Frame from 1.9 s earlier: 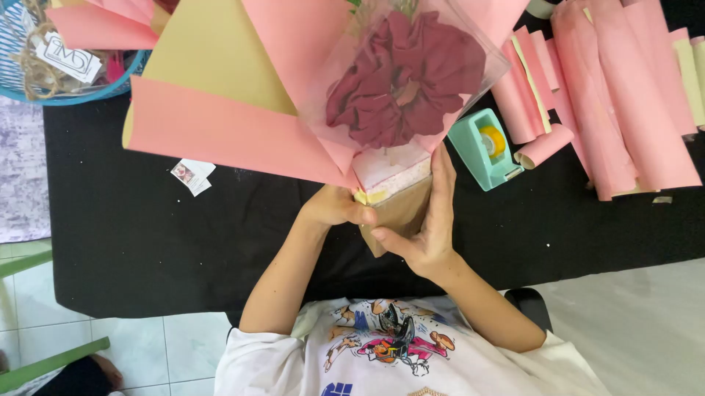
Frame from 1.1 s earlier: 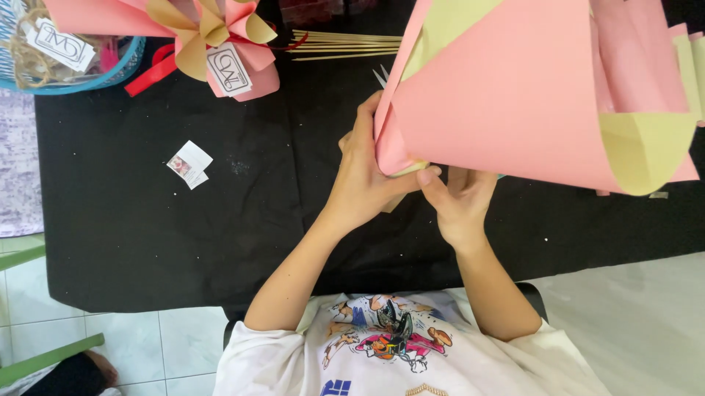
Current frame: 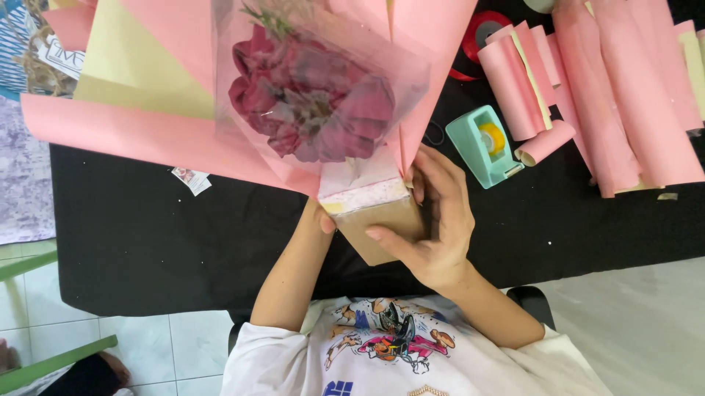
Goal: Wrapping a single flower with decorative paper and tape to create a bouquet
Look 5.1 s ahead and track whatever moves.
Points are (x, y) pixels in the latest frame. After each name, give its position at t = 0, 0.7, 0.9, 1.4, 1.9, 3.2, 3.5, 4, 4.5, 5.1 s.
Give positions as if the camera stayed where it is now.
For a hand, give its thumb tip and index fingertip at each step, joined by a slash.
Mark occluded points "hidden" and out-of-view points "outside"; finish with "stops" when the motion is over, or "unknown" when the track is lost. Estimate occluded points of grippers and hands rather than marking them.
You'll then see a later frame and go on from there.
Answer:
burgundy flower bouquet with pink wrap and cardboard base: (314, 105) (348, 126) (361, 125) (390, 107) (362, 113) (267, 66) (274, 66) (242, 65) (263, 75) (287, 89)
piece of clear tape: hidden hidden hidden hidden hidden hidden hidden (514, 180) (538, 195) hidden
left hand: (380, 207)/(389, 179) (370, 209)/(377, 175) (372, 213)/(378, 177) (372, 215)/(375, 174) (371, 196)/(374, 142) (310, 225)/(353, 170) (310, 214)/(370, 155) (296, 187)/(388, 132) (257, 178)/(360, 116) (272, 184)/(333, 116)
right hand: (371, 230)/(422, 157) (371, 216)/(421, 157) (374, 212)/(417, 161) (388, 186)/(428, 148) (374, 186)/(413, 147) (516, 166)/(513, 159) (524, 153)/(521, 149) (519, 187)/(514, 188) (545, 198)/(542, 195) (359, 160)/(348, 176)

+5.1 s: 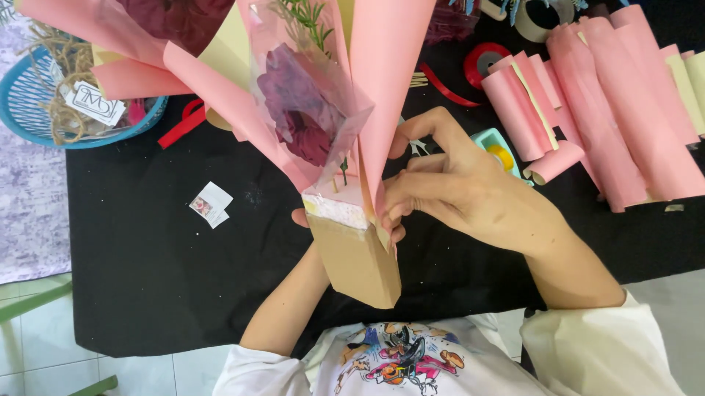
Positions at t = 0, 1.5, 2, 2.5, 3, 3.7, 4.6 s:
burgundy flower bouquet with pink wrap and cardboard base: (308, 126) (312, 144) (323, 129) (426, 132) (526, 132) (454, 93) (453, 96)
left hand: (296, 218)/(351, 148) (324, 230)/(313, 187) (380, 204)/(351, 165) (406, 203)/(364, 167) (434, 202)/(456, 158) (365, 156)/(377, 130) (372, 162)/(369, 138)
right hand: (396, 197)/(385, 212) (372, 210)/(393, 162) (391, 274)/(403, 198) (390, 203)/(408, 174) (458, 176)/(440, 142) (524, 175)/(515, 180) (533, 209)/(526, 203)

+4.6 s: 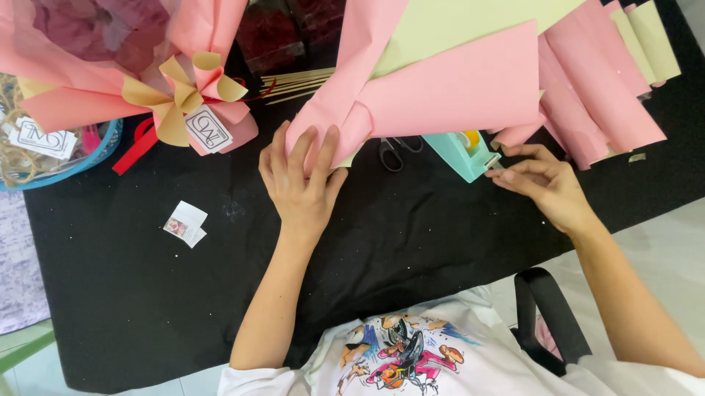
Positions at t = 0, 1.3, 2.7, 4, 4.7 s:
burgundy flower bouquet with pink wrap and cardboard base: (408, 77) (397, 59) (381, 69) (396, 80) (346, 95)
piece of clear tape: (496, 167) (380, 154) (347, 132) hidden hidden
left hand: (339, 155)/(332, 131) (319, 143)/(334, 135) (323, 140)/(337, 137) (335, 147)/(331, 150) (359, 199)/(343, 152)
right hand: (506, 178)/(499, 173) (386, 171)/(391, 168) (351, 130)/(350, 139) (356, 144)/(374, 148) (383, 179)/(400, 101)

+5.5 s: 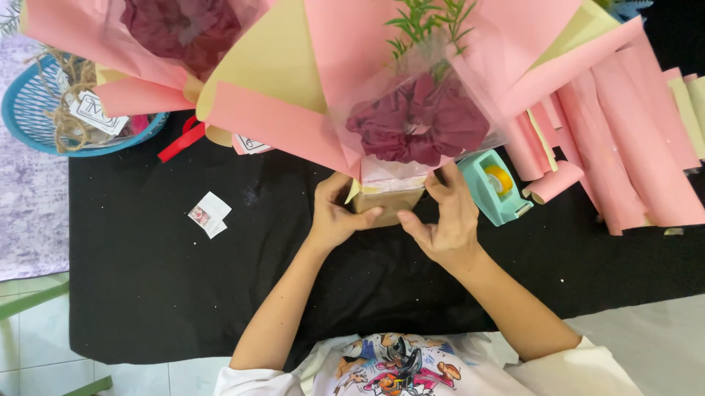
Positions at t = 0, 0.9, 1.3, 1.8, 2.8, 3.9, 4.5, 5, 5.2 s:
burgundy flower bouquet with pink wrap and cardboard base: (408, 116) (421, 154) (425, 152) (383, 181) (369, 214) stops
pink and yellow wrapping paper sheet: (652, 143) (652, 143) (652, 143) (652, 143) (652, 143) (701, 139) (700, 136) outside outside
left hand: (380, 213)/(369, 175) (400, 207)/(391, 165) (407, 200)/(390, 158) (392, 279)/(368, 230) (535, 214)/(581, 179) (615, 136)/(644, 79) (661, 149)/(627, 115) outside outside
right hand: (398, 215)/(428, 178) (399, 203)/(399, 174) (402, 198)/(404, 170) (424, 282)/(406, 210) (643, 169)/(676, 131) (645, 172)/(662, 133) (655, 176)/(675, 138) outside outside

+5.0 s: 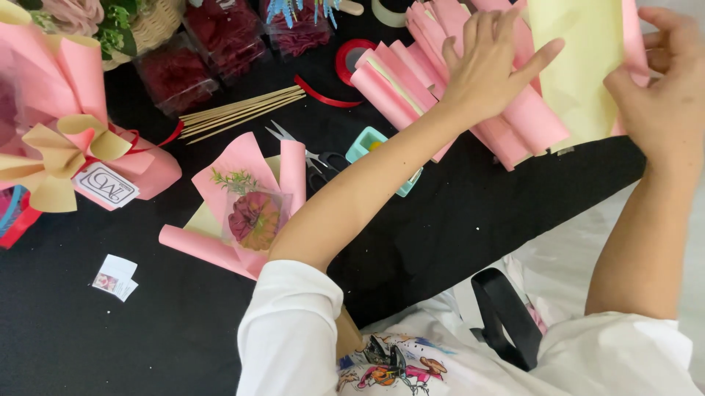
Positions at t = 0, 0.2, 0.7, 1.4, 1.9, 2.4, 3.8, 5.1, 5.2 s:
pink and yellow wrapping paper sheet: (584, 66) (599, 78) (298, 164) (131, 197) (153, 196) (301, 189) (192, 198) (3, 353) (9, 391)
left hand: (556, 47)/(520, 5) (580, 71)/outside (294, 259)/(208, 118) (170, 208)/(148, 146) (177, 187)/(132, 159) (277, 239)/(232, 195) (174, 195)/(159, 185) (131, 297)/(91, 281) (127, 335)/(92, 323)
right hand: (627, 76)/(636, 15) (648, 84)/(676, 33) (378, 183)/(359, 140) (300, 231)/(294, 183) (345, 181)/(331, 127) (337, 172)/(316, 113) (357, 213)/(365, 179) (304, 269)/(310, 237) (297, 293)/(315, 250)

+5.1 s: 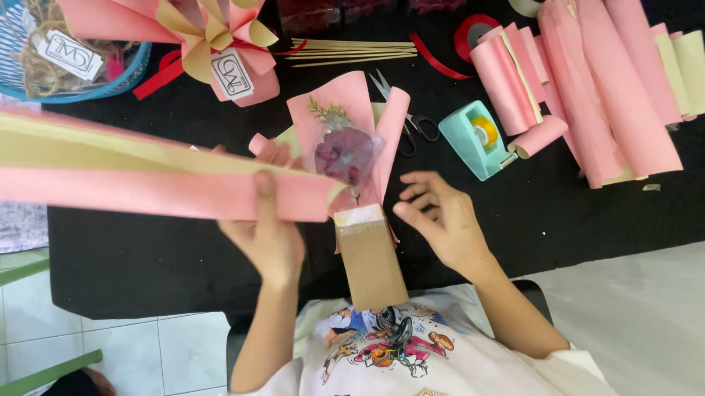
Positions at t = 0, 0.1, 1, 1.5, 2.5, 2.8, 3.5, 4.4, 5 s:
burgundy flower bouquet with pink wrap and cardboard base: (350, 171) (350, 171) (429, 145) (465, 128) (461, 128) (469, 128) (478, 133) (445, 124) (404, 155)
pink and yellow wrapping paper sheet: (165, 176) (147, 215) (301, 134) (332, 130) (349, 151) (352, 157) (366, 167) (346, 151) (343, 170)
left hand: (264, 171)/(224, 148) (239, 208)/(206, 189) (371, 201)/(360, 171) (357, 192)/(370, 186) (378, 205)/(383, 202) (377, 212)/(381, 208) (413, 242)/(380, 205) (410, 231)/(373, 188) (360, 209)/(356, 191)
right hand: (397, 207)/(405, 182) (378, 228)/(396, 199) (402, 245)/(411, 206) (415, 238)/(427, 209) (430, 245)/(448, 199) (425, 246)/(438, 194) (419, 235)/(434, 203) (409, 234)/(428, 182) (392, 228)/(402, 212)

